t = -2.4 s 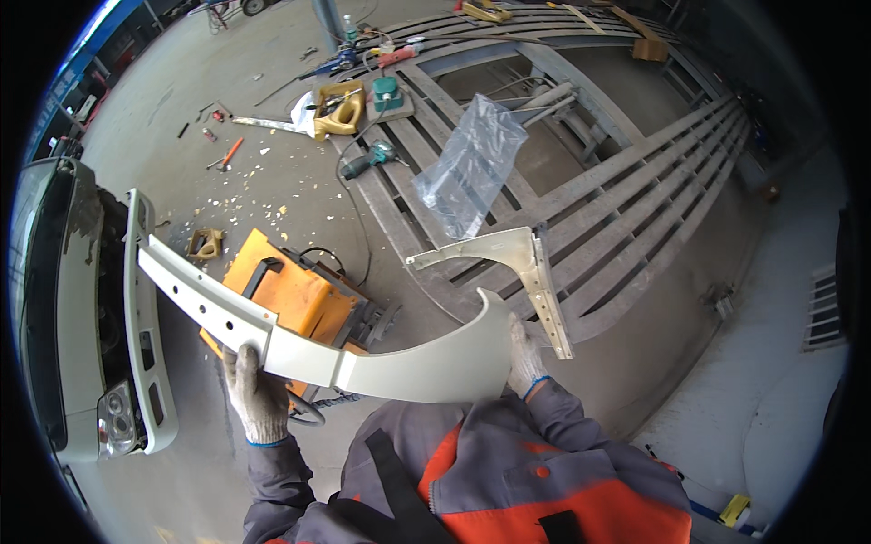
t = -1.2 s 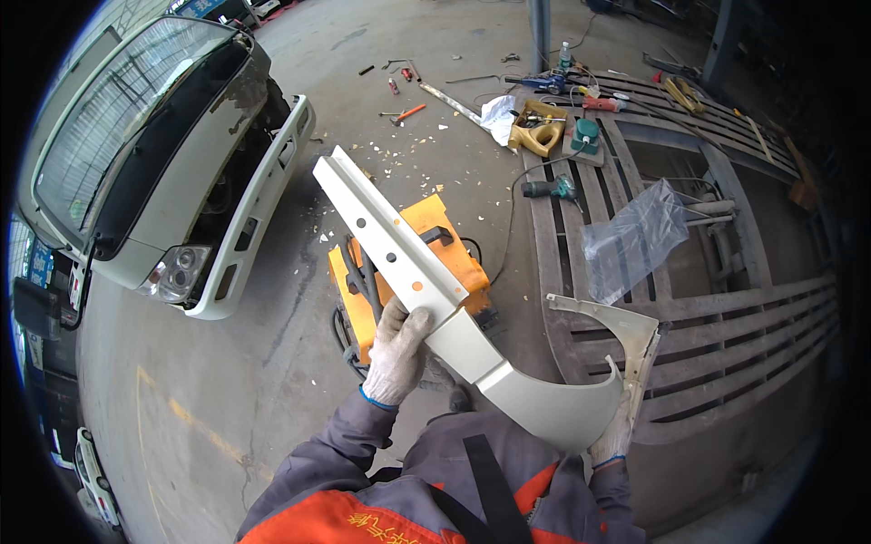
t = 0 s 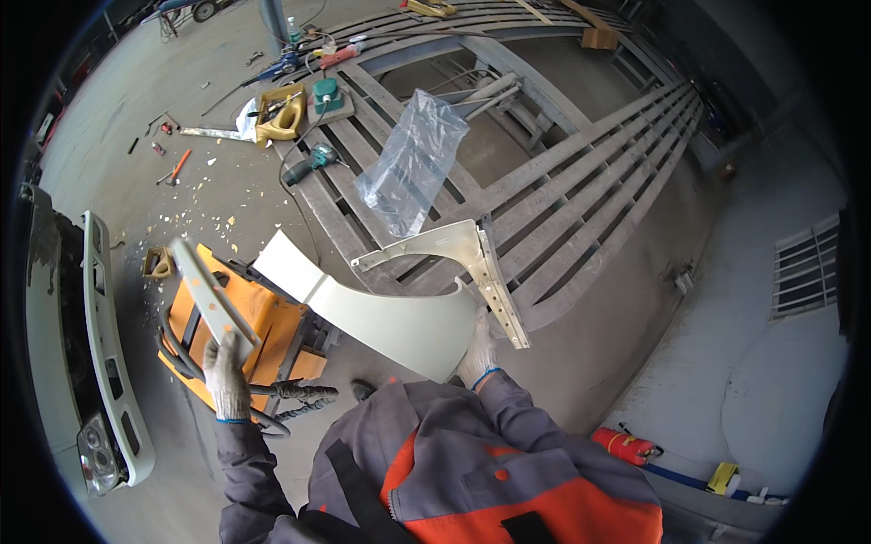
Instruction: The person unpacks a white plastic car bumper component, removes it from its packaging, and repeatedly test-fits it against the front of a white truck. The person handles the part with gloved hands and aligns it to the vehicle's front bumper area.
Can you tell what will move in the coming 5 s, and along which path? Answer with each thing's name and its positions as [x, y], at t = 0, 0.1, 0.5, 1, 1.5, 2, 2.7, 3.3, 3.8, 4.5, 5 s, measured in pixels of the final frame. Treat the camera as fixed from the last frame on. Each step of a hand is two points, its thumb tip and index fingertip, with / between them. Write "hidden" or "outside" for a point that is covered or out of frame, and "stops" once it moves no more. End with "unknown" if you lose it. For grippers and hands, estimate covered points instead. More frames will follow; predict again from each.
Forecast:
white curved plastic corner panel: [388, 324] [382, 319] [387, 322] [405, 306] [346, 296] [306, 335] [305, 247] [310, 234] [329, 237] [345, 264] [341, 283]
white metal bracket strip with holes: [214, 299] [267, 317] [364, 343] [414, 268] hidden hidden hidden [263, 256] [284, 265] hidden hidden
old white corner panel with green marks: [460, 248] [460, 248] [460, 248] [460, 248] [452, 245] [432, 253] [515, 129] [546, 126] [473, 165] [430, 182] [443, 191]
left hand: [226, 335]/[229, 331] [269, 346]/[269, 344] [351, 362]/[348, 345] [363, 304]/[380, 309] [352, 302]/[349, 311] [336, 346]/[330, 354] [317, 269]/[305, 270] [329, 283]/[315, 274] [345, 286]/[332, 286] [351, 278]/[346, 279] [343, 286]/[338, 288]
right hand: [482, 307]/[457, 308] [481, 305]/[458, 304] [467, 304]/[465, 295] [460, 368]/[451, 348] [459, 240]/[463, 221] [430, 227]/[444, 233] [563, 142]/[575, 107] [585, 169]/[580, 131] [507, 208]/[505, 179] [477, 214]/[477, 189] [491, 223]/[492, 193]

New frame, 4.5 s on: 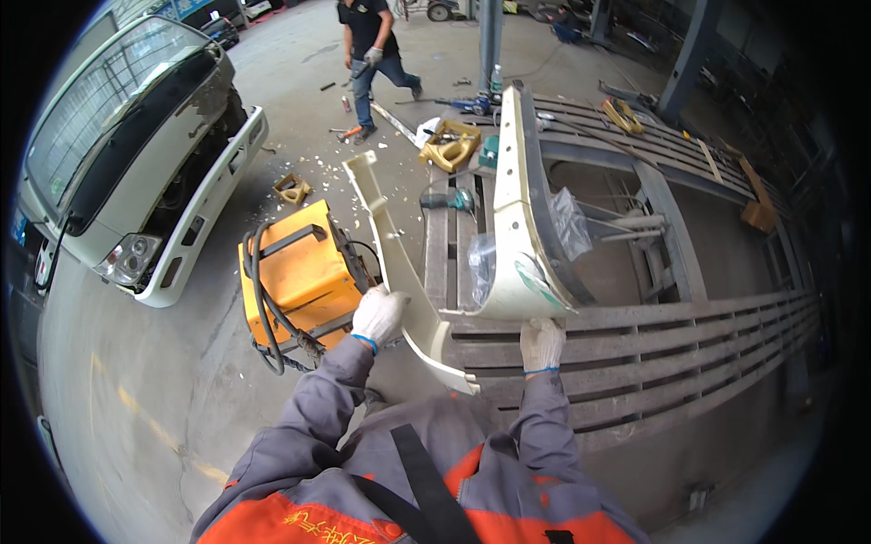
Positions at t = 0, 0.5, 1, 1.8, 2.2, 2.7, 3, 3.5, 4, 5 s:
white curved plastic corner panel: [406, 286] [393, 296] [362, 290] [384, 288] [392, 269] [388, 262] [365, 274] [325, 267] [209, 360] [216, 505]
white metal bracket strip with holes: hidden hidden hidden hidden [432, 232] [428, 216] [402, 228] [293, 281] [200, 334] hidden
old white corner panel with green marks: [523, 272] [531, 286] [580, 316] [592, 395] [577, 400] [563, 404] [552, 405] [549, 397] hidden hidden
left hand: [402, 298]/[399, 297] [392, 298]/[390, 299] [361, 299]/[357, 298] [380, 296]/[378, 294] [382, 275]/[386, 268] [370, 264]/[375, 259] [355, 283]/[362, 275] [331, 314]/[325, 284] [211, 380]/[203, 355] [225, 513]/[226, 516]
right hand: [534, 319]/[547, 298] [539, 332]/[556, 308] [561, 348]/[569, 333] [570, 414]/[577, 406] [555, 424]/[561, 424] [541, 427]/[547, 425] [530, 432]/[533, 427] [520, 383]/[522, 384] [325, 342]/[320, 338] [186, 424]/[190, 421]

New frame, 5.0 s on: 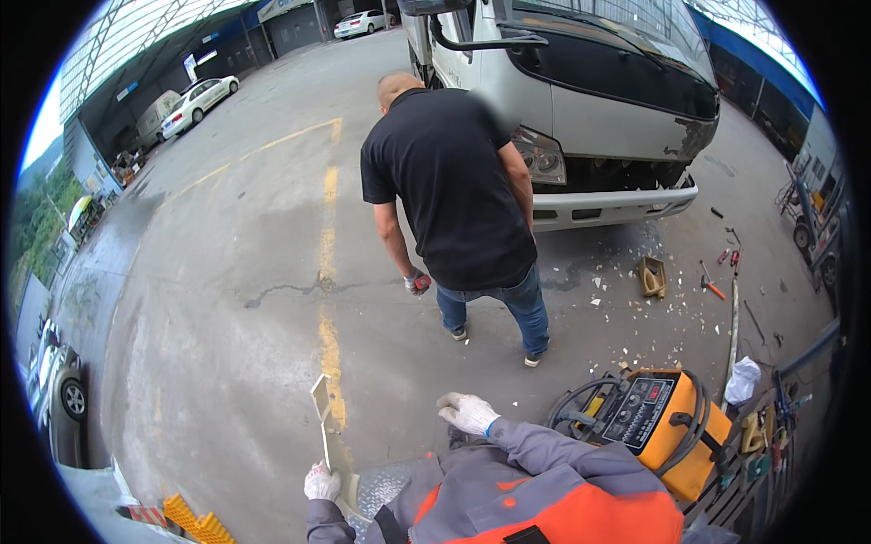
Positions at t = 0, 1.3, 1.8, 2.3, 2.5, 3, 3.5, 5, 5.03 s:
white curved plastic corner panel: [333, 449] [278, 350] [267, 332] [318, 247] [324, 237] [344, 219] [376, 233] [547, 246] [546, 245]
left hand: [336, 470]/[329, 465] [276, 369]/[276, 371] [271, 351]/[269, 355] [309, 261]/[309, 263] [310, 248]/[310, 250] [325, 223]/[325, 225] [353, 228]/[357, 229] [525, 236]/[525, 238] [525, 236]/[524, 237]
right hand: [444, 413]/[445, 406] [362, 316]/[367, 317] [454, 306]/[462, 313] [462, 207]/[469, 214] [507, 180]/[520, 191] [397, 265]/[402, 275] [378, 361]/[377, 372] [521, 380]/[517, 383] [524, 381]/[520, 384]

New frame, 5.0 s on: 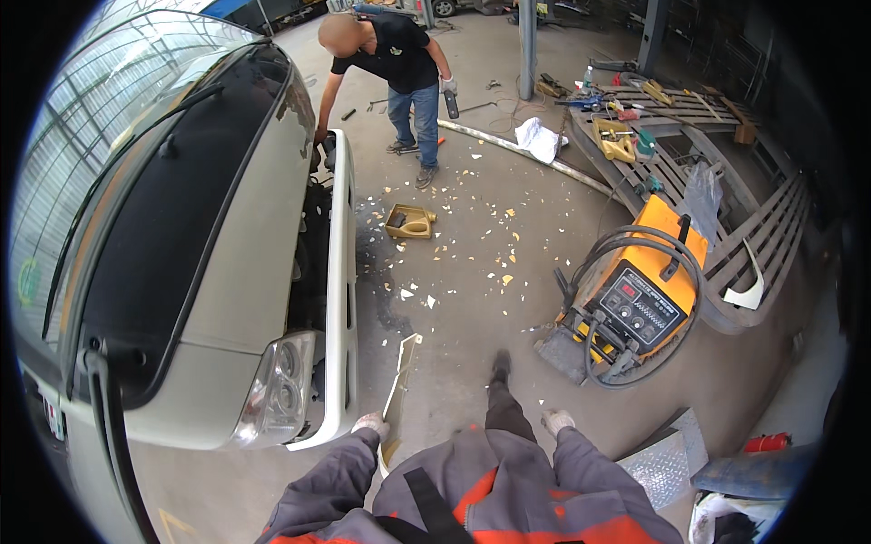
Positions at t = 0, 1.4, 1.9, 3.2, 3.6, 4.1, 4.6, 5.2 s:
white curved plastic corner panel: [393, 394] [435, 185] [449, 153] [447, 143] [464, 128] [479, 127] [454, 132] [470, 148]
left hand: [384, 424]/[379, 420] [426, 201]/[425, 206] [445, 165]/[440, 166] [472, 138]/[471, 148] [483, 119]/[483, 128] [499, 114]/[503, 122] [479, 124]/[479, 133] [494, 137]/[496, 146]
right hand: [545, 415]/[545, 417] [554, 219]/[557, 224] [520, 158]/[522, 164] [486, 109]/[492, 110] [445, 97]/[447, 99] [432, 107]/[435, 110] [443, 100]/[447, 101] [438, 103]/[440, 105]

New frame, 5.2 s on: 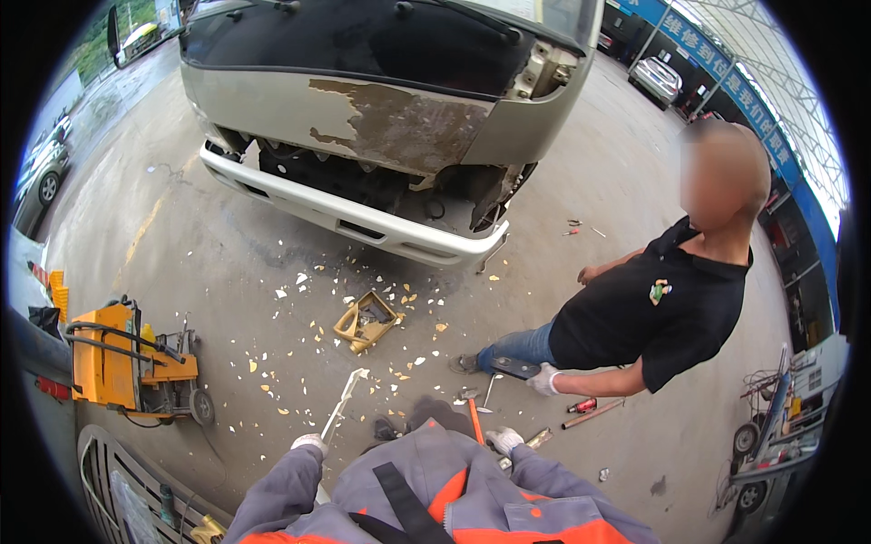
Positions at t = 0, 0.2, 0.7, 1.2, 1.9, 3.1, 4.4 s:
white curved plastic corner panel: [338, 411] [327, 421] [306, 396] [276, 336] [293, 315] [300, 308] [343, 289]
left hand: [322, 448]/[319, 443] [319, 459]/[315, 456] [306, 433]/[303, 432] [258, 368]/[257, 367] [265, 338]/[265, 336] [267, 328]/[264, 321] [310, 311]/[304, 304]
right hand: [486, 435]/[489, 440] [457, 395]/[461, 392] [389, 312]/[395, 308] [419, 217]/[434, 223] [424, 312]/[431, 321] [396, 317]/[404, 323] [495, 195]/[519, 183]

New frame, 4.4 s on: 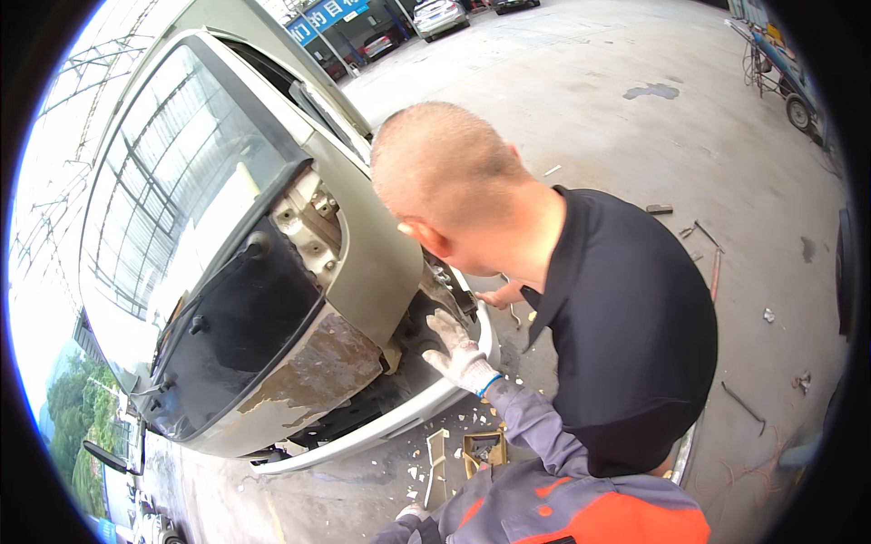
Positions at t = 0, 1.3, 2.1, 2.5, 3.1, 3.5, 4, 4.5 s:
white curved plastic corner panel: [435, 476] [456, 505] [524, 437] [529, 431] [552, 388] [574, 398] [577, 397] [582, 396]
left hand: [430, 515]/[423, 511] [462, 541]/[450, 540] [527, 478]/[518, 481] [546, 474]/[534, 478] [585, 418]/[573, 431] [610, 421]/[601, 433] [618, 419]/[609, 428] [623, 415]/[615, 424]
right hand: [426, 358]/[430, 320] [548, 418]/[554, 405] [596, 332]/[603, 327] [621, 325]/[628, 324] [592, 264]/[594, 261] [622, 284]/[624, 280] [614, 278]/[614, 274] [623, 279]/[623, 275]

